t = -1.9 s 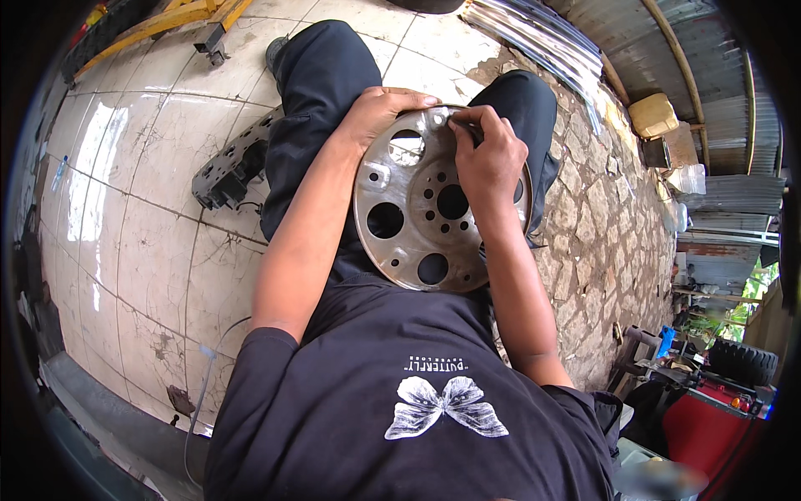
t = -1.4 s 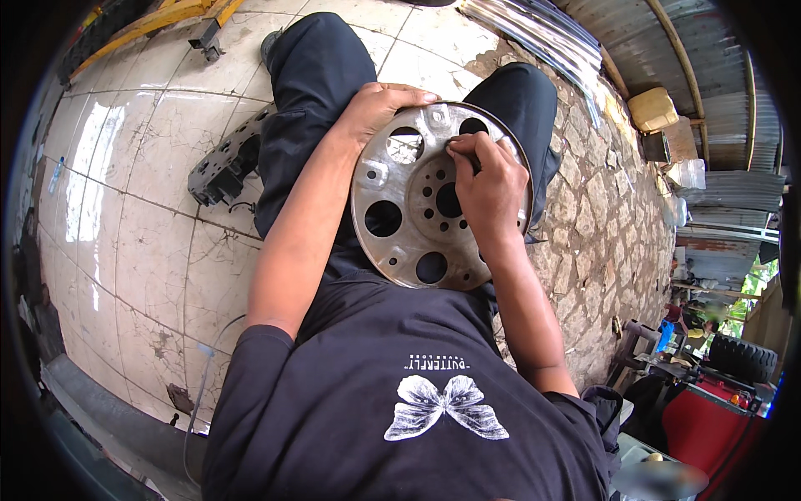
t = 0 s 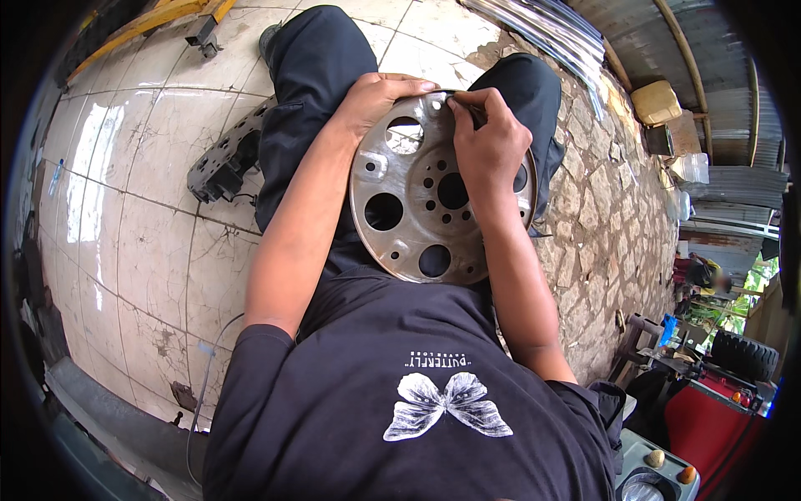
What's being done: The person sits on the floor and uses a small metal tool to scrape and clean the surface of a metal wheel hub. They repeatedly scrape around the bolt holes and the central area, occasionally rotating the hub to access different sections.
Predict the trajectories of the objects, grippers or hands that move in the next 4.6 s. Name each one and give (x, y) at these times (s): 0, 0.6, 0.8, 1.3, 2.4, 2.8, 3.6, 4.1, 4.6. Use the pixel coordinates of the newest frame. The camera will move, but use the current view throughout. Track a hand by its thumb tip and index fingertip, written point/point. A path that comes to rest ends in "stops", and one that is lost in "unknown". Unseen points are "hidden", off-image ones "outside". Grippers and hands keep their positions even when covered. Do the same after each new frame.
round perforated metal hub plate: (444, 189) (442, 189) (441, 189) (443, 188) (404, 161) (404, 161) (406, 173) stops
small dark scraping piece: (458, 103) (456, 142) (453, 110) (461, 174) (460, 173) (377, 144) (388, 130) (389, 106) (384, 115)
left hand: (428, 85)/(436, 88) (424, 87)/(433, 88) (423, 86)/(432, 87) (423, 83)/(433, 86) (446, 175)/(440, 147) (383, 148)/(382, 119) (399, 121)/(400, 103) (394, 106)/(398, 93) (392, 108)/(396, 97)
right hand: (456, 109)/(464, 109) (454, 136)/(461, 133) (455, 114)/(460, 113) (454, 183)/(465, 176) (445, 173)/(469, 159) (470, 146)/(471, 120) (457, 113)/(475, 97) stops

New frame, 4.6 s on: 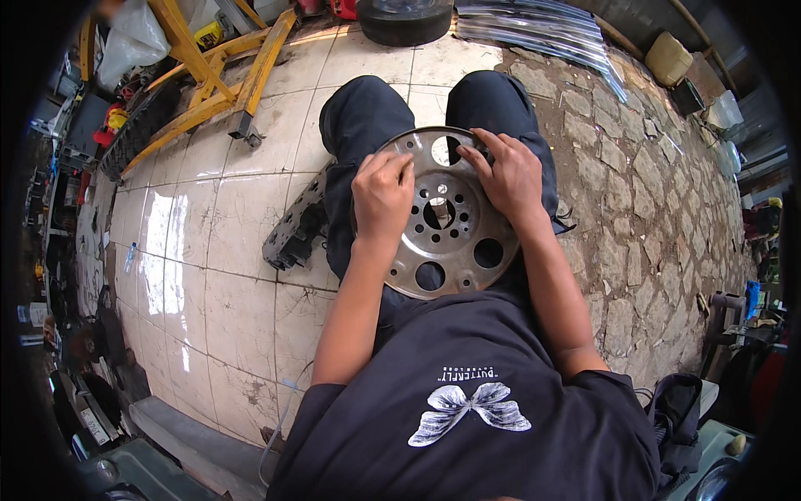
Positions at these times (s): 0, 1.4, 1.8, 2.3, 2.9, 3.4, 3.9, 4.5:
small dark scraping piece: (404, 172) (417, 161) (418, 159) (423, 164) (419, 142) (413, 146) (420, 152) (428, 147)
left hand: (410, 163)/(409, 154) (421, 154)/(421, 143) (420, 154)/(421, 142) (426, 156)/(428, 146) (422, 141)/(426, 130) (422, 146)/(424, 136) (425, 146)/(428, 135) (428, 143)/(430, 133)

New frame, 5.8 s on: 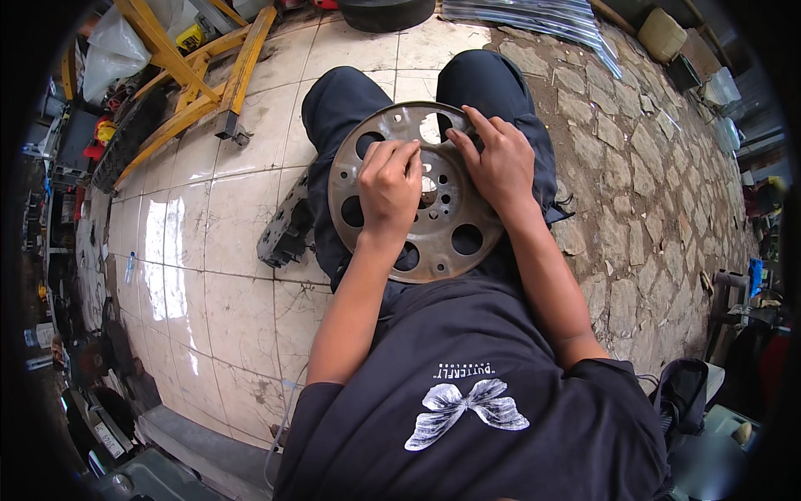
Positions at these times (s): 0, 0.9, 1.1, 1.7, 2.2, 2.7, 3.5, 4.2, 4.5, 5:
small dark scraping piece: (412, 160) (405, 141) (402, 145) (398, 132) (404, 141) (372, 145) (443, 178) (436, 187) (441, 190) (432, 142)
left hand: (413, 150)/(414, 137) (408, 134)/(409, 123) (405, 135)/(406, 125) (403, 129)/(402, 119) (406, 137)/(406, 127) (377, 144)/(370, 133) (423, 185)/(421, 169) (432, 199)/(426, 181) (425, 203)/(423, 185) (362, 130)/(361, 119)
right hand: (448, 133)/(468, 110) (449, 133)/(469, 111) (448, 134)/(467, 110) (446, 132)/(468, 109) (441, 133)/(465, 108) (450, 135)/(465, 111) (437, 186)/(438, 169) (438, 200)/(437, 189) (434, 204)/(433, 185) (424, 149)/(418, 138)

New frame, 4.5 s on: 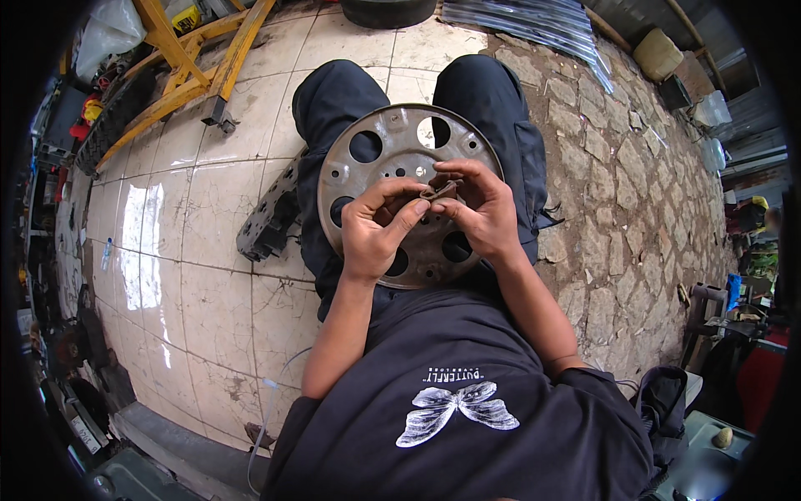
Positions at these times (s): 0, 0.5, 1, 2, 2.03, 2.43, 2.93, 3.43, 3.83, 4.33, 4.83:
small dark scraping piece: (439, 192) (432, 142) (414, 145) (413, 151) (415, 152) (404, 157) (402, 131) (412, 152) (405, 133) (394, 120) (407, 143)
left hand: (423, 203)/(422, 185) (362, 124)/(362, 113) (384, 119)/(385, 108) (377, 118)/(379, 109) (378, 117)/(379, 108) (375, 119)/(380, 109) (380, 119)/(384, 108) (382, 117)/(385, 107) (381, 116)/(384, 107) (366, 110)/(367, 106) (366, 112)/(371, 109)
right hand: (431, 205)/(431, 186) (423, 149)/(418, 137) (418, 147)/(406, 139) (420, 159)/(410, 151) (420, 159)/(409, 150) (414, 153)/(401, 147) (415, 138)/(399, 130) (415, 148)/(404, 140) (406, 133)/(399, 125) (392, 122)/(393, 111) (406, 142)/(403, 132)

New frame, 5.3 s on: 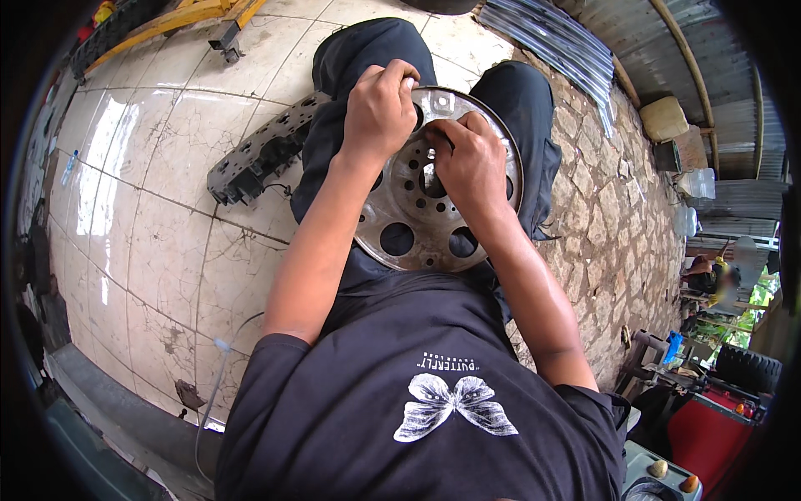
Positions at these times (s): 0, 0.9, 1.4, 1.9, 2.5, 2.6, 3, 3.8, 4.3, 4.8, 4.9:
small dark scraping piece: (434, 134) (435, 115) (429, 117) (452, 117) (454, 112) (448, 129) (448, 138) (459, 154) (505, 166) (469, 155) (471, 142)
left hand: (409, 78)/(414, 77) (407, 77)/(414, 75) (405, 79)/(411, 78) (400, 80)/(408, 75) (432, 96)/(426, 81) (435, 100)/(426, 83) (430, 101)/(423, 84) (427, 99)/(418, 83) (434, 88)/(426, 81) (461, 108)/(439, 93) (459, 108)/(439, 93)
right hand: (435, 132)/(432, 123) (433, 119)/(432, 109) (430, 121)/(429, 107) (449, 124)/(449, 111) (453, 121)/(451, 108) (452, 133)/(449, 119) (448, 137)/(445, 125) (456, 154)/(456, 142) (495, 169)/(504, 155) (469, 157)/(471, 141) (469, 150)/(470, 136)

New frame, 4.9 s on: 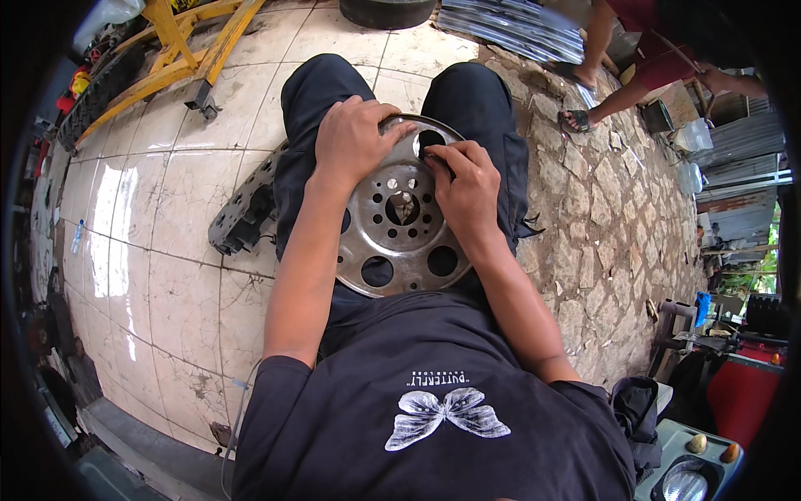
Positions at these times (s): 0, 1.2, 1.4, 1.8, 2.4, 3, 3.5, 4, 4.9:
small dark scraping piece: (433, 155) (427, 162) (424, 174) (442, 169) (430, 162) (422, 153) (416, 147) (426, 167) (418, 153)
left hand: (414, 125)/(394, 114) (411, 121)/(395, 111) (415, 123)/(396, 114) (414, 122)/(396, 113) (405, 116)/(399, 113) stops
right hand: (434, 164)/(431, 150) (428, 166)/(428, 153) (428, 175)/(426, 163) (441, 171)/(440, 159) (429, 166)/(429, 154) (421, 160)/(420, 146) (414, 155)/(414, 143) (423, 170)/(426, 157) (416, 154)/(418, 144)

